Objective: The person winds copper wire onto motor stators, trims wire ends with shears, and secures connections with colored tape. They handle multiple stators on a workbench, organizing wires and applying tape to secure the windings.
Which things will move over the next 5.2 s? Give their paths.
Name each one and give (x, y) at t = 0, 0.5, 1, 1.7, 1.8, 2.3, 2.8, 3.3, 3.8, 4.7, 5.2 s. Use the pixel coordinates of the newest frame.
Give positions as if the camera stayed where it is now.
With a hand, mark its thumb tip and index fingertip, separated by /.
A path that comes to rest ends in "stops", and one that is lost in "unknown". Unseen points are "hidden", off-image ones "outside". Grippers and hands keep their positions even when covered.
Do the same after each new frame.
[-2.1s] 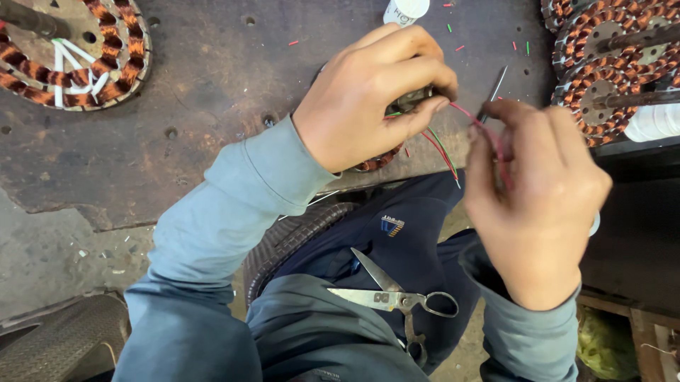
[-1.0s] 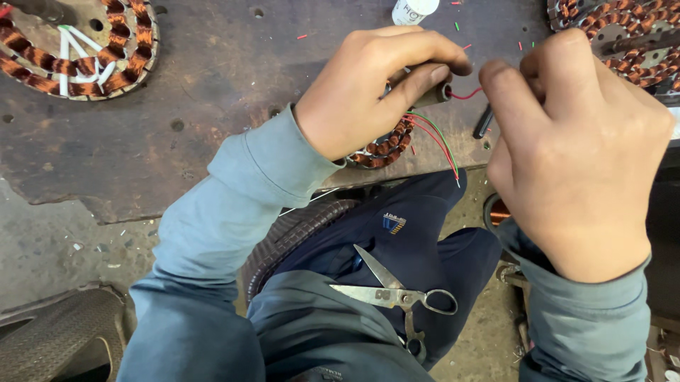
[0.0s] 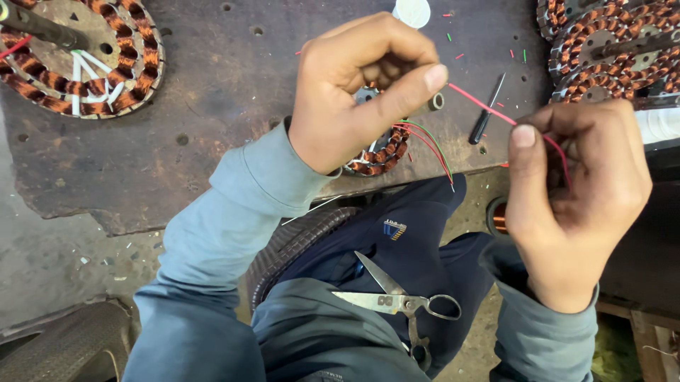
loose red wire: (499, 115) (527, 115) (512, 111) (464, 146) (464, 147) (471, 123) (411, 149) (353, 219) hidden hidden (405, 235)
left hand: (437, 78)/(427, 79) (431, 52)/(424, 45) (439, 58)/(426, 49) (443, 67)/(429, 52) (442, 68)/(428, 53) (441, 74)/(431, 55) (442, 83)/(431, 65) (431, 92)/(422, 77) unknown
right hand: (534, 142)/(539, 150) (577, 161)/(570, 146) (549, 161)/(548, 143) (472, 168)/(479, 163) (468, 168)/(475, 165) (485, 148)/(487, 134) (443, 125)/(458, 112) (409, 150)/(420, 150) (417, 220)/(422, 216) (410, 213)/(413, 214) (409, 209)/(405, 194)

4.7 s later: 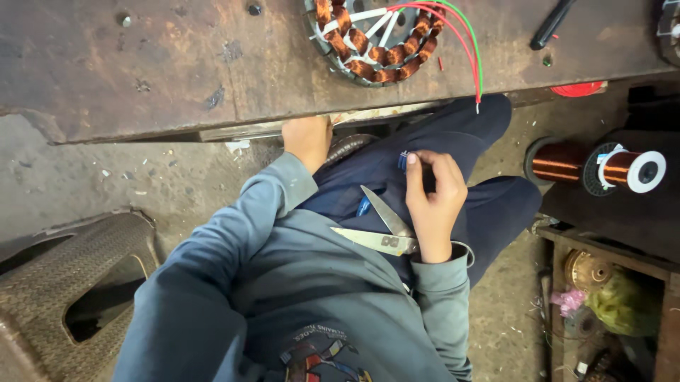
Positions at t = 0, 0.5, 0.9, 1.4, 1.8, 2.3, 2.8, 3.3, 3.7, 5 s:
loose red wire: hidden (403, 182) (427, 189) (425, 205) (485, 195) (568, 63) (592, 26) (580, 35) (546, 34) outside
copper-wound stator with shaft and leads: (377, 21) (377, 21) (377, 21) (377, 21) (377, 21) (377, 21) (377, 21) (377, 21) (377, 21) (363, 11)
left hand: (330, 126)/(323, 128) (391, 202)/(380, 195) (410, 189)/(415, 173) (398, 108)/(395, 130) (335, 99)/(335, 154) outside/(268, 21) outside/(274, 22) outside/(272, 21) outside/(273, 22) (302, 13)/outside
right hand: (415, 156)/(419, 157) (412, 150)/(411, 131) (452, 215)/(443, 199) (457, 242)/(454, 240) (501, 250)/(507, 247) (586, 168)/(599, 164) (604, 138)/(620, 132) (593, 130)/(604, 123) (573, 125)/(585, 121) (556, 10)/outside

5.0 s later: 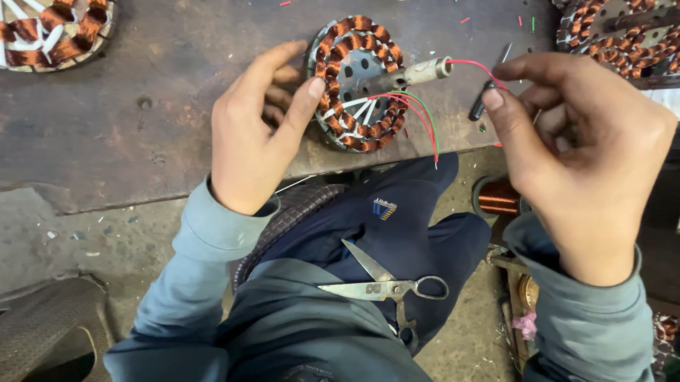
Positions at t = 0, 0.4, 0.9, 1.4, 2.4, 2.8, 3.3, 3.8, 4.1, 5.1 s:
loose red wire: (491, 74) (512, 63) (487, 93) (449, 82) (496, 72) (474, 72) (494, 56) (490, 51) (505, 40) (523, 21)
left hand: (317, 87)/(299, 45) (314, 87)/(293, 45) (313, 94)/(291, 52) (313, 96)/(291, 55) (318, 98)/(294, 55) stops
right hand: (498, 90)/(509, 72) (484, 74)/(491, 69) (470, 92)/(478, 71) (469, 83)/(480, 58) (463, 75)/(471, 71) (476, 83)/(493, 64) (508, 67)/(526, 48) (518, 59)/(526, 48) (542, 42)/(534, 37) (574, 40)/(565, 26)

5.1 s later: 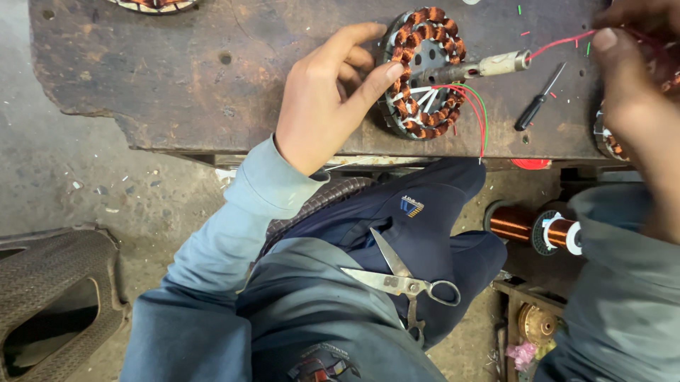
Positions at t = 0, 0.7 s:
right hand: (618, 62)/(611, 49) (549, 77)/(555, 71)

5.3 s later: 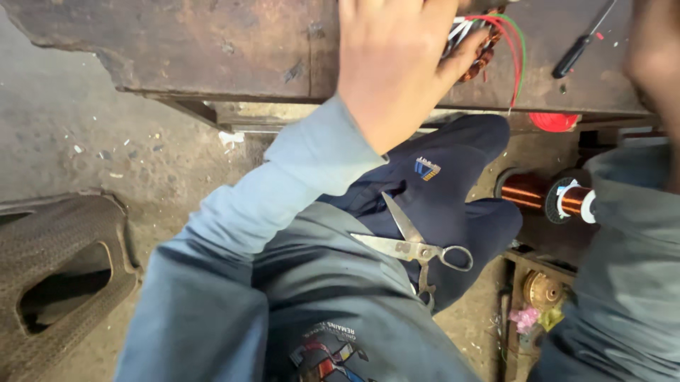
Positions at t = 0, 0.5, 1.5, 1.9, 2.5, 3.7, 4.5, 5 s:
loose red wire: hidden outside (434, 13) outside (554, 14) (436, 34) outside (539, 8)
copper-wound stator with shaft and leads: (473, 37) (474, 21) outside outside outside outside outside outside
left hand: (478, 38)/outside (457, 40)/(452, 17) (410, 39)/(406, 23) (410, 12)/outside (416, 40)/(429, 14) (376, 21)/(399, 25) outside outside

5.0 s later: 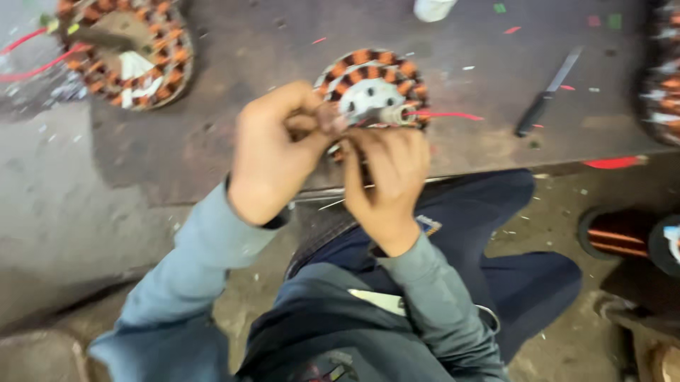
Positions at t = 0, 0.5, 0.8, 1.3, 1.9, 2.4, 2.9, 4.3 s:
loose red wire: (438, 115) (437, 114) (438, 112) (427, 110) (437, 99) (355, 90) (345, 73) (340, 65)
copper-wound stator with shaft and leads: (372, 103) (369, 107) (367, 106) (368, 104) (370, 100) (355, 103) (345, 95) (345, 94)
left hand: (337, 124)/(324, 125) (331, 136)/(309, 126) (337, 151)/(306, 162) (332, 175)/(342, 153) (310, 143)/(316, 127) (294, 139)/(321, 122) (291, 117)/(285, 113) (284, 126)/(287, 111)
right hand: (350, 147)/(352, 137) (349, 145)/(353, 137) (351, 149)/(354, 138) (341, 160)/(349, 138) (346, 144)/(350, 133) (334, 157)/(343, 146) (338, 148)/(345, 140) (335, 150)/(342, 138)

